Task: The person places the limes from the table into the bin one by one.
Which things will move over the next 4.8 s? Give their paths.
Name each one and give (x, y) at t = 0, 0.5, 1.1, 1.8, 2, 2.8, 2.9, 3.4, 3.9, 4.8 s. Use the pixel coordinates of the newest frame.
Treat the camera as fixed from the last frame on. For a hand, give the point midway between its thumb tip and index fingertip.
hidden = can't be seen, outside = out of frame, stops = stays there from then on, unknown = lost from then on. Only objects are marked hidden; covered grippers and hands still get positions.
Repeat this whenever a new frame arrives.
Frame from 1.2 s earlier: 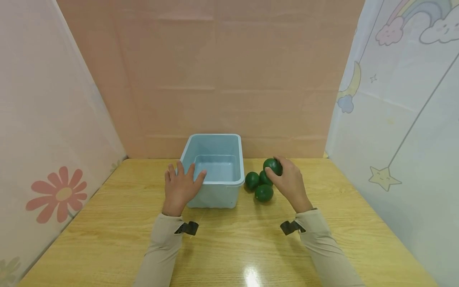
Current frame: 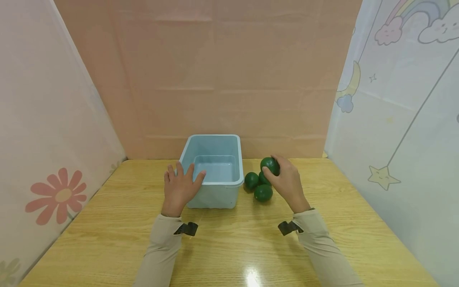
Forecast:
dark green lime: (270, 167) (269, 166) (267, 167) (267, 166) (266, 166) (263, 166) (263, 166) (261, 167) (258, 167) (254, 167)
right hand: (272, 161) (271, 161) (269, 162) (269, 161) (269, 162) (266, 163) (265, 163) (262, 164) (260, 164) (257, 165)

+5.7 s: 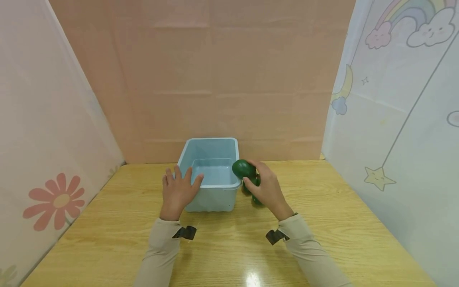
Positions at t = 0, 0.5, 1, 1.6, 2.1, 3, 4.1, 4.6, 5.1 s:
dark green lime: (244, 169) (239, 170) (232, 171) (226, 177) hidden hidden hidden hidden hidden
right hand: (248, 171) (244, 171) (239, 173) (233, 178) (230, 184) (231, 182) (234, 180) (236, 179) (237, 178)

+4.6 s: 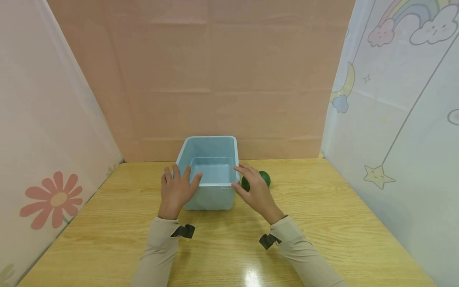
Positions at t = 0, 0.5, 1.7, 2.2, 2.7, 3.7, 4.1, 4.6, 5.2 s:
right hand: (236, 177) (237, 176) (240, 176) (240, 175) (242, 174) (246, 173) stops

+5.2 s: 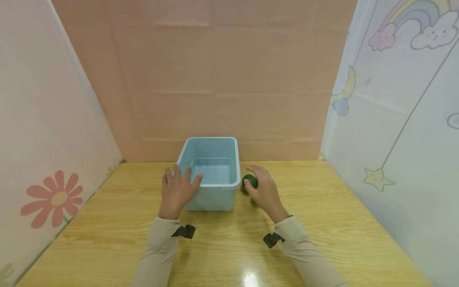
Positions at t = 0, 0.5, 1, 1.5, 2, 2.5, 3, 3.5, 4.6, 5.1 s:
right hand: (248, 174) (249, 174) (251, 175) (251, 177) (252, 178) (253, 179) (254, 182) (254, 183) stops

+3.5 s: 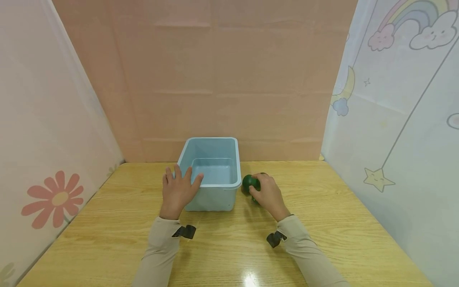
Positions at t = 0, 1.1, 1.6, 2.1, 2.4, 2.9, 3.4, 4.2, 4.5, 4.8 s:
right hand: (255, 184) (255, 186) (256, 187) (256, 189) (256, 190) (257, 194) (257, 196) stops

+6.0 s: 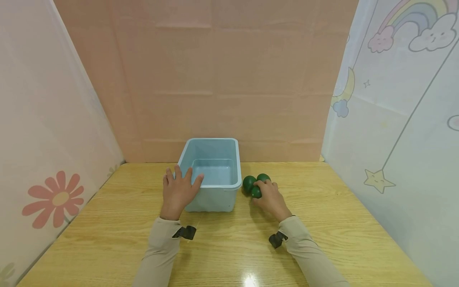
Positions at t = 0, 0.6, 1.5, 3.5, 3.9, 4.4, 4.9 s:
right hand: (256, 194) (256, 192) (256, 190) (255, 187) stops

